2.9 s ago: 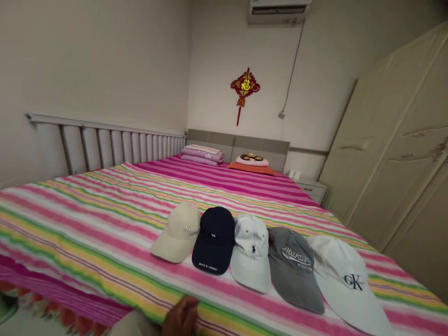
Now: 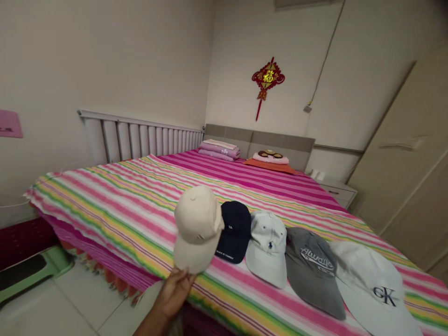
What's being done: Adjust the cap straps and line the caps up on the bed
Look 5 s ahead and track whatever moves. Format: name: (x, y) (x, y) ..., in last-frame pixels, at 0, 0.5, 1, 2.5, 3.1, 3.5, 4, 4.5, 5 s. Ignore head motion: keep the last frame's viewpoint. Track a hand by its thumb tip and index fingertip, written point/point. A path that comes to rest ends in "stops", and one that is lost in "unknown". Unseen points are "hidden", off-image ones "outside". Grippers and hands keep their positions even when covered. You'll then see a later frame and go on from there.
beige baseball cap: (197, 227) (251, 304) outside outside (233, 325) (185, 214) (183, 225) (181, 229) (181, 229)
navy baseball cap: (234, 231) (234, 231) (234, 231) (234, 231) (234, 231) (234, 231) (227, 230) (222, 245) outside
left hand: (190, 268)/(187, 249) (203, 302)/(213, 301) (238, 296)/(239, 287) (248, 299)/(246, 301) outside/(195, 318) (165, 237)/(165, 223) (168, 238)/(165, 238) (188, 267)/(198, 280) (221, 293)/(228, 283)

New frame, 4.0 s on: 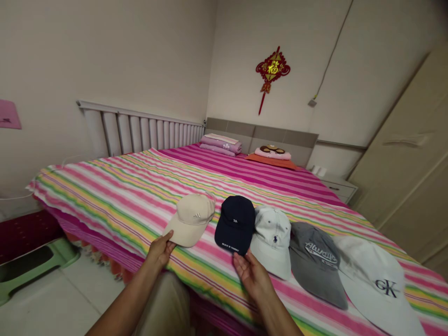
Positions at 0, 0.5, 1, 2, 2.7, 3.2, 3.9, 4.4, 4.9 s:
navy baseball cap: (235, 224) (233, 239) outside outside (273, 333) (223, 230) (192, 213) stops
white cap with polo logo: (272, 240) (272, 240) (272, 240) (272, 240) (272, 240) (272, 240) (272, 240) (264, 246) (258, 312)
left hand: (174, 231)/(171, 231) (196, 259)/(206, 271) (233, 284)/(239, 275) (247, 276)/(242, 280) outside (196, 233)/(200, 218) (174, 219)/(174, 217) (219, 254)/(225, 259) (238, 256)/(242, 248)
right hand: (244, 248)/(247, 254) (253, 271)/(255, 269) unknown

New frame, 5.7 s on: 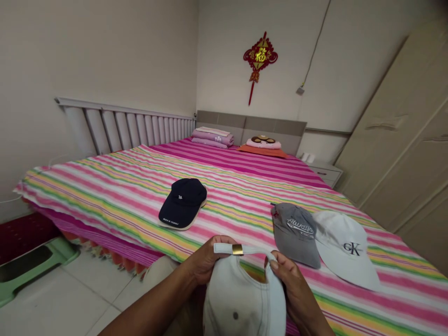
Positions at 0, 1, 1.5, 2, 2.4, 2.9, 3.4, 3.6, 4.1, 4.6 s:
white cap with polo logo: (245, 294) (247, 295) (261, 288) (252, 264) (207, 180) (184, 195) (182, 199) stops
gray 'Always' cap: (295, 233) (295, 233) (295, 233) (295, 233) (295, 233) (295, 233) (295, 233) (293, 228) (249, 245) (239, 278)
left hand: (235, 255)/(237, 250) (223, 244)/(225, 249) (218, 276)/(230, 281) (213, 273)/(220, 265) (188, 184)/(188, 179) (167, 200)/(170, 196) (165, 206)/(166, 205) (164, 206)/(159, 203) (211, 228)/(225, 233) (226, 245)/(235, 233)
right hand: (267, 260)/(268, 264) (278, 256)/(280, 254) (288, 244)/(277, 248) (287, 248)/(285, 241) (276, 260)/(270, 258) (274, 262)/(271, 261) unknown

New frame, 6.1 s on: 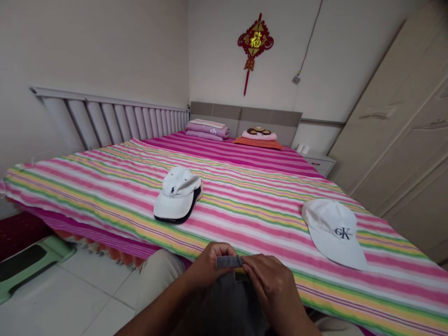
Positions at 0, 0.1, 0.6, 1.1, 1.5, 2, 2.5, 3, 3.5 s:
gray 'Always' cap: (232, 301) (231, 300) (232, 300) (237, 300) (232, 297) (230, 297) (230, 299) (235, 296) (235, 276)
left hand: (240, 269)/(235, 266) (241, 265)/(235, 266) (239, 262)/(241, 267) (240, 266)/(243, 273) (237, 267)/(234, 273) (236, 269)/(230, 269) (238, 264)/(230, 270) (237, 270)/(232, 272) (216, 239)/(217, 244)
right hand: (246, 266)/(239, 263) (248, 265)/(241, 267) (247, 264)/(243, 269) (249, 259)/(249, 269) (245, 270)/(236, 268) (245, 263)/(240, 260) (244, 264)/(237, 259) (250, 257)/(243, 261) (268, 243)/(270, 257)

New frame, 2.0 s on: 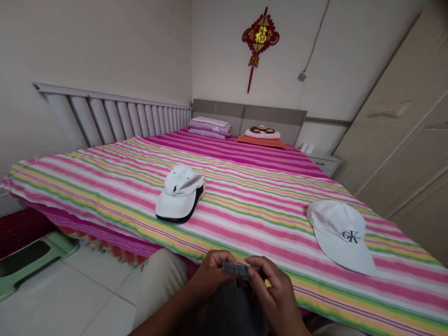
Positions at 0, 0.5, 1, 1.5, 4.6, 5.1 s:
gray 'Always' cap: (234, 303) (234, 306) (239, 304) (239, 283) (179, 186) (179, 186)
white CK cap: (342, 234) (342, 234) (342, 234) (342, 234) (345, 229) (273, 218)
left hand: (241, 274)/(234, 273) (242, 268)/(234, 274) (242, 274)/(236, 276) (220, 241)/(220, 246) unknown
right hand: (250, 267)/(244, 264) (249, 268)/(241, 262) (255, 261)/(248, 265) (274, 246)/(276, 261) (355, 254)/(354, 252) (283, 255)/(278, 248)

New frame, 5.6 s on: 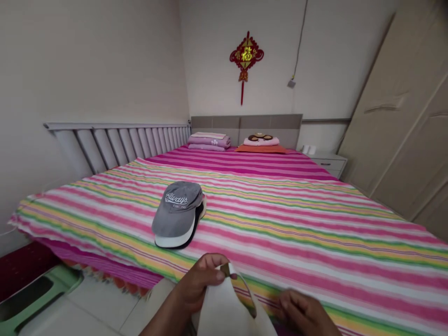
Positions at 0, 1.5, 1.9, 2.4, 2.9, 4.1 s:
white CK cap: (231, 308) (237, 299) (233, 287) (249, 274) (241, 257) (244, 242)
left hand: (221, 275)/(229, 271) (217, 251)/(221, 262) (227, 237)/(227, 249) (212, 283)/(222, 274) (214, 269)/(218, 259) (226, 247)/(231, 247)
right hand: (278, 290)/(282, 310) (262, 241)/(268, 253) (244, 265)/(244, 267) (269, 226)/(267, 226) (274, 228)/(258, 229) (259, 247)/(254, 243)

